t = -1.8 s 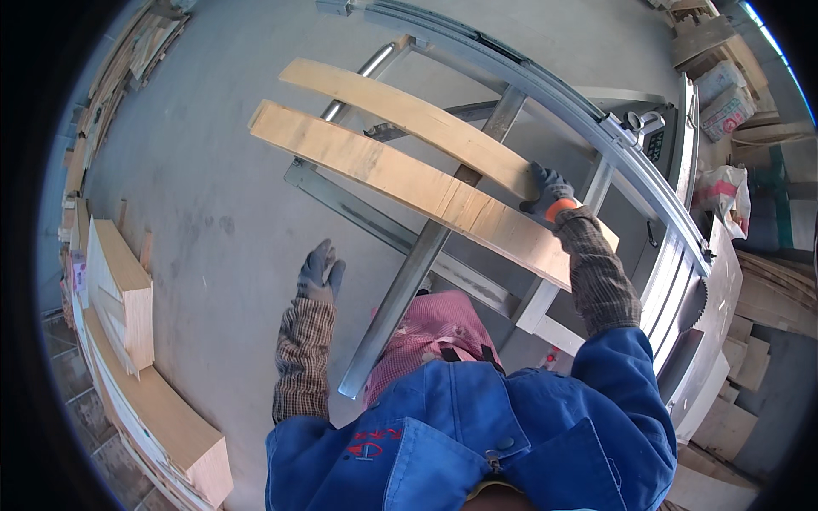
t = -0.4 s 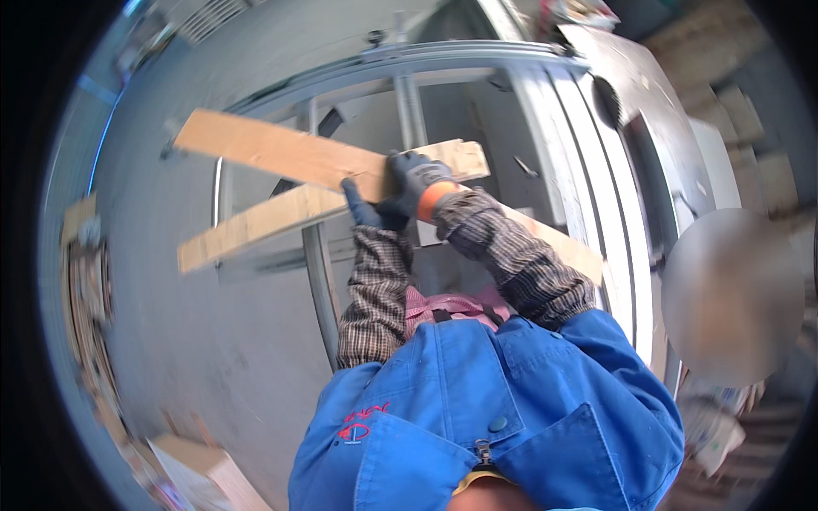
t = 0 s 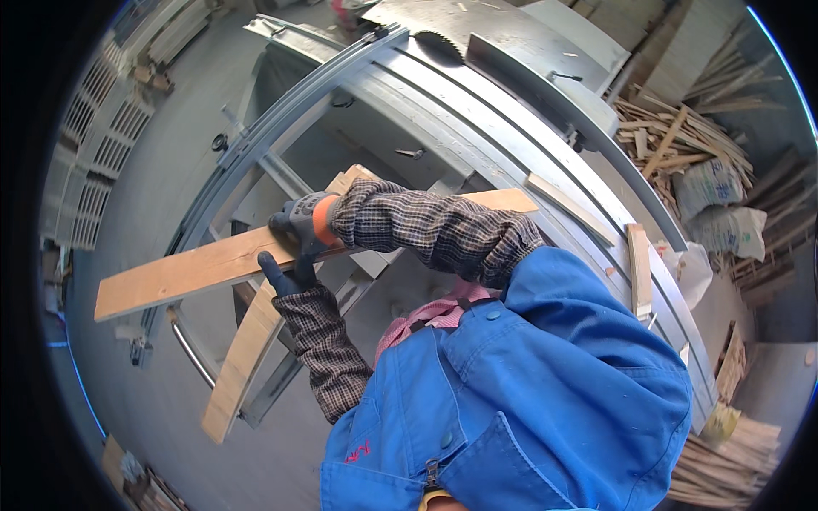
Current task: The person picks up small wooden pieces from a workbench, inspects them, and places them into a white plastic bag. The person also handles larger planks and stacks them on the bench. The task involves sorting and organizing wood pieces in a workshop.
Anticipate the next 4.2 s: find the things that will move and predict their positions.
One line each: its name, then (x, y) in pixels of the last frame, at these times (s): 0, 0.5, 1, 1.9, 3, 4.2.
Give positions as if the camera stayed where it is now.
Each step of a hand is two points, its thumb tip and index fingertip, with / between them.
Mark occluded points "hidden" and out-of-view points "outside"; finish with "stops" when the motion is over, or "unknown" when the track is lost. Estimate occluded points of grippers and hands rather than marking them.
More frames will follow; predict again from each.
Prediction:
long plywood plank: (307, 236) (244, 254) (255, 275) (272, 271) (276, 309) (343, 246)
long veneer strip: hidden (181, 261) (201, 285) (206, 292) (210, 175) (516, 247)
left hand: (257, 254)/(277, 227) (289, 239)/(276, 221) (312, 240)/(292, 229) (307, 250)/(278, 240) (274, 277)/(277, 271) (372, 283)/(356, 243)
right hand: (302, 262)/(283, 229) (311, 250)/(280, 220) (314, 230)/(276, 217) (324, 254)/(297, 234) (280, 162)/(279, 158) (419, 249)/(436, 242)

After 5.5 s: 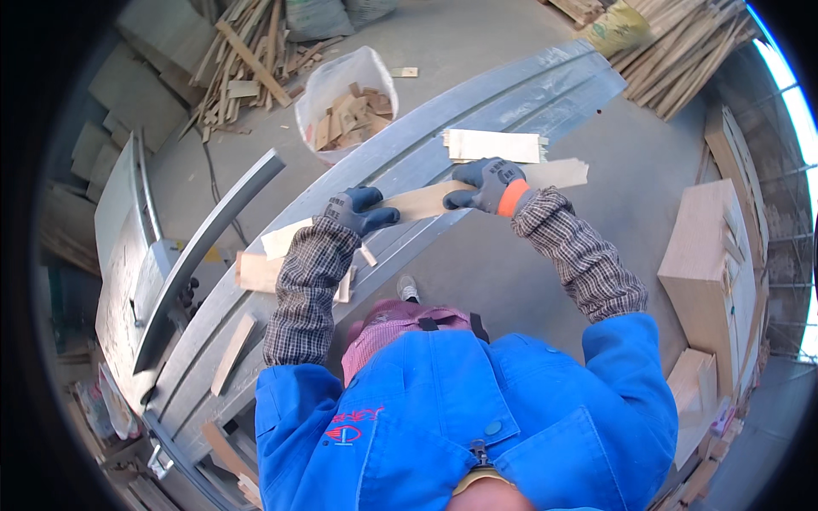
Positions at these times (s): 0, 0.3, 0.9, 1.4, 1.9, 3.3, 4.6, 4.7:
long veneer strip: (428, 201) (471, 151) (543, 121) (507, 79) (539, 89) (548, 102) hidden hidden
short jagged veneer piece: hidden hidden (560, 62) (548, 77) (552, 65) (548, 67) hidden hidden
left hand: (395, 216)/(379, 203) (431, 163)/(415, 166) (531, 129)/(523, 143) (500, 94)/(490, 103) (520, 84)/(503, 79) (539, 85)/(527, 66) (467, 440)/(461, 436) (472, 454)/(467, 450)
right hand: (451, 206)/(456, 181) (504, 156)/(494, 120) (557, 62)/(552, 59) (529, 99)/(528, 72) (547, 72)/(536, 75) (549, 84)/(544, 88) (389, 255)/(381, 253) (369, 297)/(356, 293)

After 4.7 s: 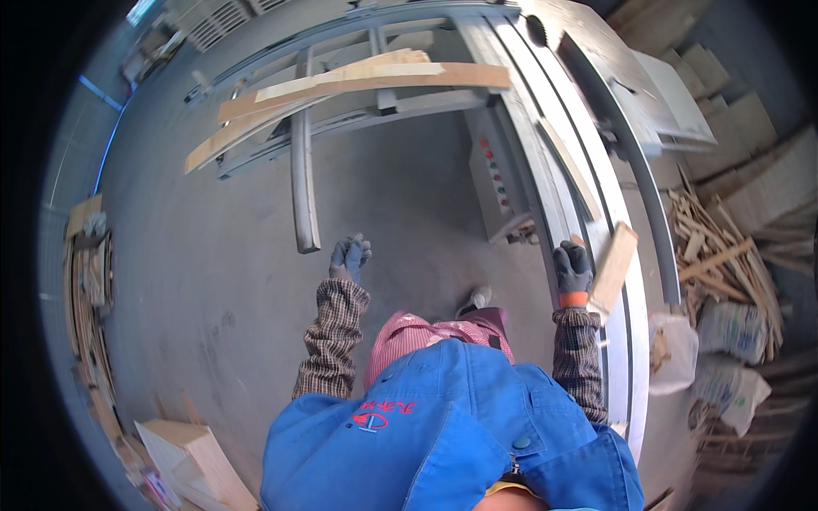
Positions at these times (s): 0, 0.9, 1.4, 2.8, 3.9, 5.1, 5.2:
long plywood plank: (358, 79) (344, 66) (323, 87) (342, 102) (383, 89) (405, 67) (405, 67)
narrow brown veneer strip: hidden hidden hidden (306, 72) outside (619, 298) (615, 333)
left hand: (356, 240)/(361, 239) (329, 192)/(333, 196) (345, 136)/(350, 138) (323, 117)/(336, 121) (345, 99)/(358, 105) (557, 297)/(559, 302) (562, 331)/(562, 333)
right hand: (558, 252)/(563, 245) (352, 108)/(350, 86) (340, 109)/(332, 92) (351, 101)/(353, 84) outside (558, 309)/(562, 315) (560, 338)/(567, 343)

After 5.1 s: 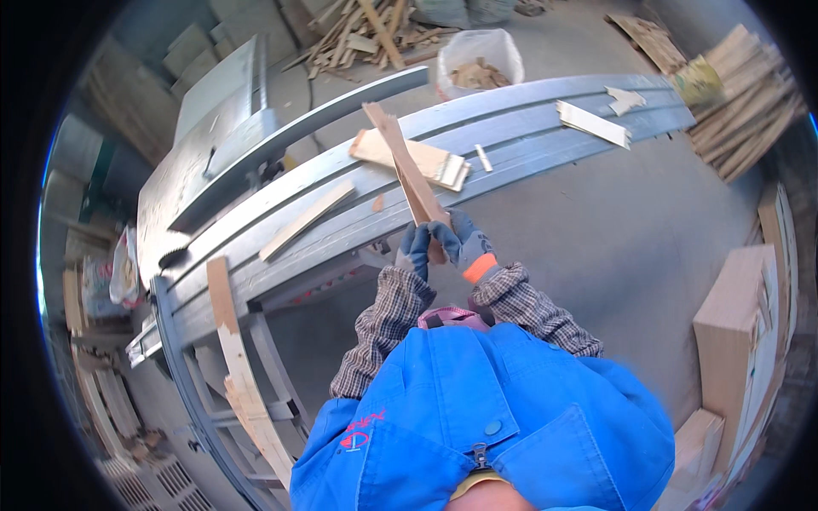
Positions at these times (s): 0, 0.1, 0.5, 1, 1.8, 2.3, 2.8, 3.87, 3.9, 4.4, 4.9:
long plywood plank: (243, 377) (243, 377) (243, 377) (243, 377) (243, 377) (243, 377) (243, 377) (243, 377) (243, 377) (243, 377) (264, 412)
narrow brown veneer strip: (409, 172) (449, 165) (541, 134) (581, 116) (614, 113) (627, 104) (631, 105) (662, 100) stops
left hand: (422, 227)/(427, 220) (457, 213)/(460, 207) (524, 170)/(531, 176) (563, 122)/(575, 138) (612, 135)/(593, 135) (616, 133)/(609, 111) (604, 111)/(590, 103) (486, 258)/(472, 256) (478, 276)/(466, 276) (434, 430)/(420, 457) (462, 429)/(452, 463)
right hand: (433, 227)/(440, 214) (464, 216)/(469, 202) (553, 186)/(562, 164) (589, 133)/(588, 122) (618, 122)/(608, 121) (617, 118)/(613, 118) (628, 104)/(625, 107) (598, 91)/(596, 86) (590, 91)/(587, 86) (387, 257)/(353, 235) (274, 340)/(235, 348)

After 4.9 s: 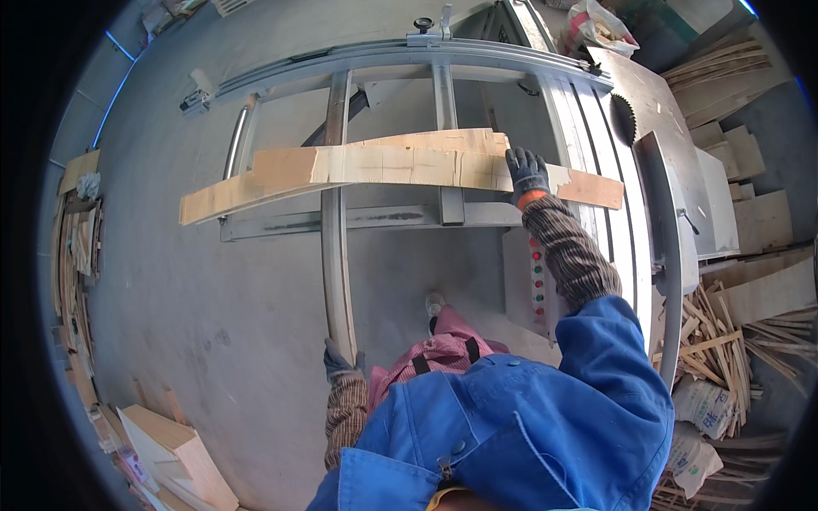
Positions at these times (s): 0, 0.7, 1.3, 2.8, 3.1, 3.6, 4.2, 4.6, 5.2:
long plywood plank: (441, 167) (477, 246) (571, 417) (596, 428) (599, 422) (608, 425) (597, 422) stops
broken plywood plank half: hidden hidden hidden (512, 411) (473, 386) (557, 398) (652, 425) (662, 401) (663, 381)
left hand: (359, 356)/(323, 341) (365, 294)/(319, 270) (508, 355)/(519, 331) (509, 400)/(507, 401) (476, 388)/(477, 387) (561, 395)/(561, 398) (666, 399)/(649, 404) (686, 405)/(687, 384) (676, 391)/(671, 377)
right hand: (504, 198)/(508, 152) (590, 331)/(581, 303) (585, 464)/(606, 437) (616, 415)/(624, 407) (618, 412)/(624, 407) (613, 405)/(626, 399) (720, 414)/(723, 401) (732, 397)/(729, 386) (713, 392)/(713, 380)

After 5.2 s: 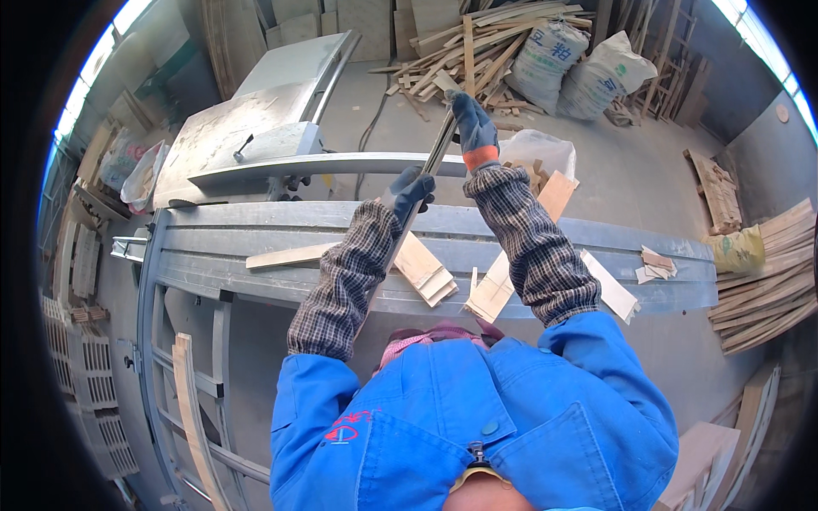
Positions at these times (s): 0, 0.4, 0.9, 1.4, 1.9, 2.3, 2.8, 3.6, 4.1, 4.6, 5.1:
broken plywood plank half: (415, 198) (419, 183) (414, 196) (423, 192) (423, 183) (423, 179) (407, 170) (401, 202) (444, 236) (457, 248) (457, 248)
wide grey veneer piece: hidden hidden hidden hidden hidden hidden hidden (233, 159) (395, 192) (493, 226) (505, 240)
left hand: (433, 176)/(431, 173) (425, 181)/(425, 181) (423, 192)/(410, 185) (430, 186)/(413, 181) (426, 194)/(412, 183) (435, 199)/(410, 175) (412, 185)/(396, 160) (233, 169)/(241, 171) (379, 214)/(378, 207) (472, 240)/(470, 225) (493, 237)/(484, 232)
right hand: (460, 99)/(452, 96) (463, 107)/(455, 107) (467, 135)/(463, 133) (478, 132)/(478, 131) (463, 136)/(480, 119) (450, 145)/(466, 134) (437, 134)/(460, 119) (480, 143)/(483, 133) (517, 211)/(532, 210) (511, 236)/(523, 212) (529, 242)/(524, 242)

